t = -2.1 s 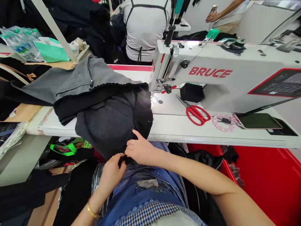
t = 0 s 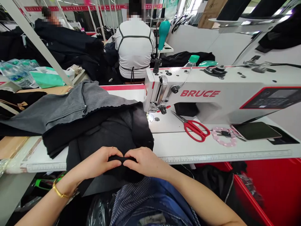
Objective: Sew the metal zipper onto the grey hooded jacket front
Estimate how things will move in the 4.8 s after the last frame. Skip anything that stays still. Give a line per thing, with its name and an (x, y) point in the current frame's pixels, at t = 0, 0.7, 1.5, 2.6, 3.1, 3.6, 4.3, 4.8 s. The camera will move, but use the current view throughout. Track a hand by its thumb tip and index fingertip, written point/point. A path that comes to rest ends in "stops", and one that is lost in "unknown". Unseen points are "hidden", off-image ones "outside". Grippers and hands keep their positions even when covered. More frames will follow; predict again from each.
left hand: (120, 163)/(125, 161) (116, 168)/(119, 169) (111, 175)/(119, 174) (111, 173)/(114, 167) (114, 175)/(117, 175) (107, 176)/(113, 178) (109, 179)/(111, 179) (112, 178)/(116, 174)
right hand: (125, 163)/(124, 161) (129, 176)/(128, 173) (130, 174)/(129, 172) (120, 175)/(122, 176) (117, 181)/(120, 180) (118, 177)/(122, 181) (117, 180)/(116, 176) (117, 180)/(121, 179)

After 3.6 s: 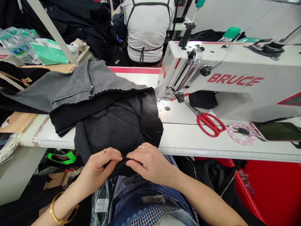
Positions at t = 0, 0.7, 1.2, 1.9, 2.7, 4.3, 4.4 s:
grey and black hooded jacket: (103, 110) (103, 111) (104, 111) (105, 111) (106, 112) hidden (109, 112)
red-handled scissors: (204, 118) (204, 118) (204, 118) (204, 118) (204, 118) (194, 119) (194, 120)
left hand: (116, 160)/(122, 162) (118, 162)/(119, 162) (120, 162)/(124, 158) (124, 164)/(127, 158) (121, 147)/(120, 145) unknown
right hand: (127, 162)/(130, 165) (126, 164)/(124, 161) (125, 164)/(128, 164) (128, 161)/(127, 162) (139, 157)/(143, 160) (217, 119)/(214, 116) (216, 120)/(213, 117)

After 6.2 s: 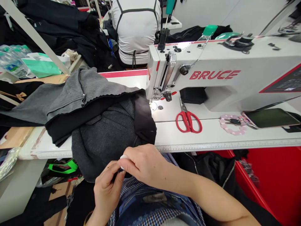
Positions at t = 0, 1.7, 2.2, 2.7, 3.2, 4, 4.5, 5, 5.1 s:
grey and black hooded jacket: (98, 117) (87, 123) (77, 99) (93, 113) (85, 116) (86, 111) (86, 108) (90, 110) (91, 110)
white tailor's chalk: (124, 158) (213, 114) stops
left hand: (122, 170)/(125, 165) (118, 146)/(112, 133) (48, 129)/(47, 130) (55, 108)/(49, 107) (139, 140)/(139, 131) (138, 130)/(126, 113) (124, 146)/(118, 126) (114, 139)/(114, 136) (123, 142)/(124, 135)
right hand: (121, 159)/(130, 164) (43, 122)/(38, 116) unknown

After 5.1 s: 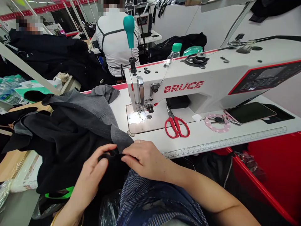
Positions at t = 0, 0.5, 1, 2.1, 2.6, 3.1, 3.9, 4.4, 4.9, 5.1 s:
grey and black hooded jacket: (74, 137) (78, 133) (81, 134) (90, 131) (88, 135) (96, 124) (91, 123) (72, 130) (67, 125) (77, 122)
left hand: (110, 162)/(111, 153) (123, 156)/(120, 155) (119, 162)/(129, 156) (133, 163)/(137, 158) (139, 166)/(143, 160) unknown
right hand: (122, 160)/(126, 164) (125, 153)/(125, 156) (131, 151)/(129, 157) (140, 155)/(134, 159) (147, 163)/(143, 161) (154, 183)/(152, 182) (154, 184)/(149, 180) (151, 178)/(156, 176) (143, 161)/(150, 159) (140, 136)/(142, 137)

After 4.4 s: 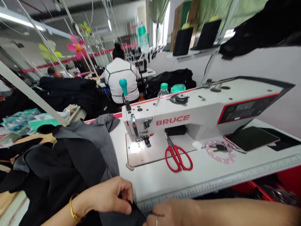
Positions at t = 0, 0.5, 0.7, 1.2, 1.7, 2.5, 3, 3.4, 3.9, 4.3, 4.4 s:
grey and black hooded jacket: (68, 166) (65, 160) (75, 157) (94, 148) (98, 148) (96, 151) (99, 149) (100, 145) (101, 148) (93, 151) (93, 154)
left hand: (130, 214)/(131, 206) (123, 193)/(130, 196) (128, 150)/(129, 156) (132, 155)/(138, 152) (136, 154)/(139, 156) (139, 162)/(136, 162) (136, 164)/(139, 160) (134, 150)/(131, 149) (132, 150)/(133, 154) (131, 159)/(134, 161) (134, 165)/(137, 159)
right hand: outside (141, 204)/(149, 201) (137, 169)/(140, 170) (143, 164)/(144, 168) (145, 163)/(146, 167) (140, 159)/(140, 159) (141, 159)/(142, 161) (146, 160)/(148, 165) (144, 159)/(145, 163) (143, 158)/(142, 162) (142, 159)/(142, 163)

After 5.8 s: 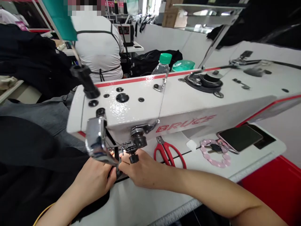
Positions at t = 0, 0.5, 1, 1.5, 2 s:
grey and black hooded jacket: (40, 154) (36, 157) (31, 154) (39, 152) (41, 156)
left hand: (114, 167)/(117, 159) (113, 164)/(114, 160) (116, 163)/(117, 158) (115, 168)/(119, 165) (110, 164)/(118, 162)
right hand: (131, 166)/(128, 171) (130, 163)/(125, 167) (126, 159)/(127, 164) (126, 160)/(127, 164) (129, 165)/(129, 167)

